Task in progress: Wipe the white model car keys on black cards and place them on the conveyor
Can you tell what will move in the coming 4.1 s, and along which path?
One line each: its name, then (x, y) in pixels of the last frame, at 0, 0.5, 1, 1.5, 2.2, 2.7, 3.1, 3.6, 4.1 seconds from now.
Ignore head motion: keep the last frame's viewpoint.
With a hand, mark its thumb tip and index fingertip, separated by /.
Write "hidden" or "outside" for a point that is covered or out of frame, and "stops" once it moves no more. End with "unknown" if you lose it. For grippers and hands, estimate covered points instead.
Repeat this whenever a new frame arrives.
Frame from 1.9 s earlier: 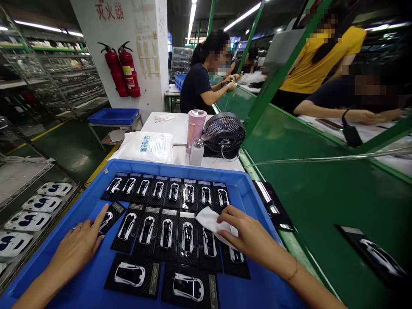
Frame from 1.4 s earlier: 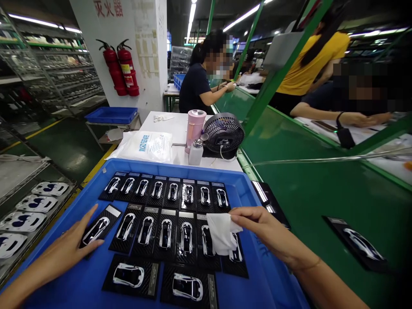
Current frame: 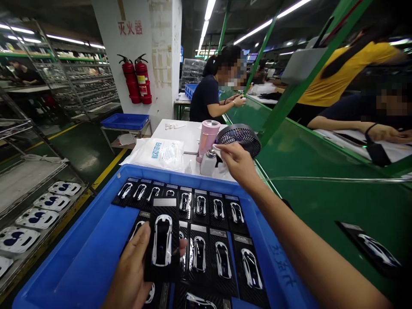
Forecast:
white wiping cloth: (217, 150) (207, 252) (209, 250) (219, 264) (199, 260) (216, 246) (218, 246) (213, 248) (225, 241)
white model car on black card: (162, 239) (194, 262) (189, 252) (186, 248) (189, 251) (193, 265) (194, 287) (185, 304) (172, 262)
left hand: (154, 226)/(156, 219) (174, 243)/(164, 227) (173, 235)/(168, 221) (172, 232)/(172, 218) (176, 239)/(174, 219) (181, 243)/(182, 230) (190, 253)/(202, 255) (182, 256)/(200, 274) (169, 239)/(186, 244)
right hand: (220, 154)/(215, 151) (216, 264)/(194, 250) (222, 258)/(207, 242) (228, 266)/(208, 253) (218, 268)/(199, 255) (227, 248)/(212, 235) (229, 245)/(208, 234) (227, 251)/(206, 258) (234, 240)/(219, 244)

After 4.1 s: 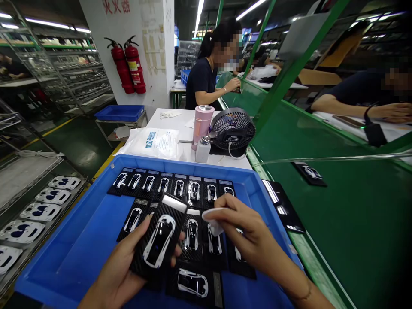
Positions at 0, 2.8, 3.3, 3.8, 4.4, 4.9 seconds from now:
white wiping cloth: (213, 220) (215, 142) (205, 139) (219, 131) (188, 241) (195, 232)
white model car on black card: (160, 240) (402, 271) stops
white model car on black card: (133, 220) hidden (115, 229) (136, 231) (174, 234) (175, 229)
right hand: (219, 217)/(203, 221) (218, 142)/(219, 139) (205, 143)/(207, 138) (214, 133)/(213, 130) (200, 244)/(177, 229) (199, 237)/(178, 222)

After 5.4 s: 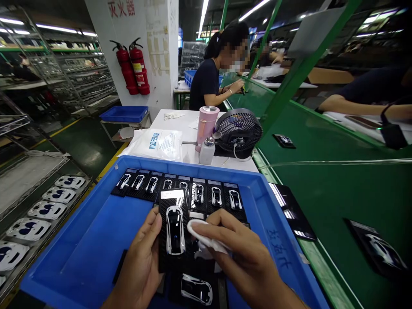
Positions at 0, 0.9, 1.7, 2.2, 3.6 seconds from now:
white wiping cloth: (203, 236) (191, 258) (206, 223) (213, 236) (200, 236)
white model car on black card: (175, 230) (176, 231) (183, 271) (167, 272) (174, 223)
left hand: (163, 214)/(163, 202) (166, 220)/(166, 200) (177, 232)/(191, 242) (171, 235)/(187, 246) (166, 216)/(178, 210)
right hand: (213, 242)/(194, 226) (207, 255)/(185, 246) (218, 228)/(196, 225) (216, 235)/(194, 243) (209, 240)/(189, 229)

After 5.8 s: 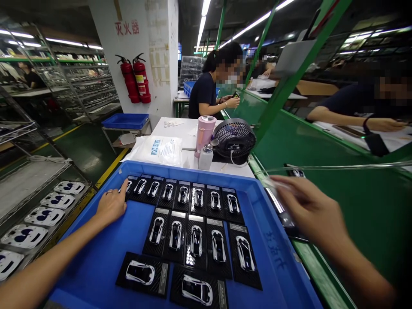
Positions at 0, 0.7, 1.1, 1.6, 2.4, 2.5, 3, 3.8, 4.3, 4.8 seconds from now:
white wiping cloth: (272, 185) (209, 148) (209, 149) (222, 185) (190, 225) (185, 234) (192, 229) (184, 233) (194, 217) (198, 219)
white model car on black card: (127, 185) (115, 207) (110, 227) (109, 235) (172, 238) (178, 242) (177, 238) (175, 231) (178, 245) (178, 268)
left hand: (125, 200)/(127, 180) (112, 219)/(116, 203) (102, 238)/(107, 214) (109, 228)/(104, 208) (158, 222)/(154, 215) (162, 223)/(157, 214) unknown
right hand: (281, 184)/(273, 180) (209, 150)/(210, 146) (208, 149)/(210, 146) (217, 173)/(209, 171) (198, 240)/(181, 227) (195, 243)/(176, 230) (200, 242)/(182, 230) (195, 243)/(178, 229) (206, 226)/(190, 215) (207, 226)/(188, 222)

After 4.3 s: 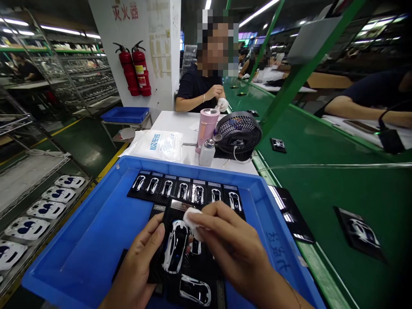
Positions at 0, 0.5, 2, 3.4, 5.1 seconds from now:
white wiping cloth: (193, 220) (198, 221) (205, 241) (208, 247) hidden
white model car on black card: (176, 246) (175, 273) (155, 220) (166, 219) hidden
left hand: (166, 221)/(165, 207) (174, 233)/(186, 232) (152, 210)/(160, 201) (155, 211)/(165, 207) (134, 189)/(130, 176)
right hand: (206, 230)/(188, 217) (207, 230)/(186, 224) (209, 229)/(190, 219) (204, 223)/(196, 229) unknown

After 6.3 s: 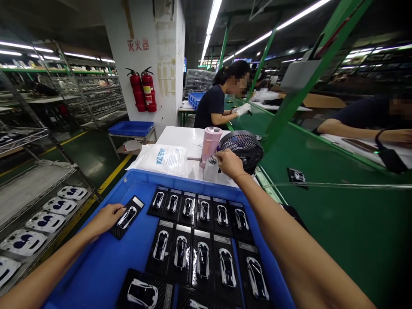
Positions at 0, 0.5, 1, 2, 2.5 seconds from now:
white wiping cloth: (216, 159) (198, 251) (212, 247) (221, 239) (215, 250)
white model car on black card: (127, 217) (167, 240) (183, 250) (194, 274) (190, 302)
left hand: (129, 207)/(128, 211) (157, 227)/(153, 218) (174, 239)/(167, 223) (187, 251)/(191, 239) (188, 263)/(196, 266)
right hand: (215, 156)/(216, 153) (203, 247)/(185, 231) (221, 259)/(204, 239) (228, 247)/(208, 234) (227, 253)/(204, 252)

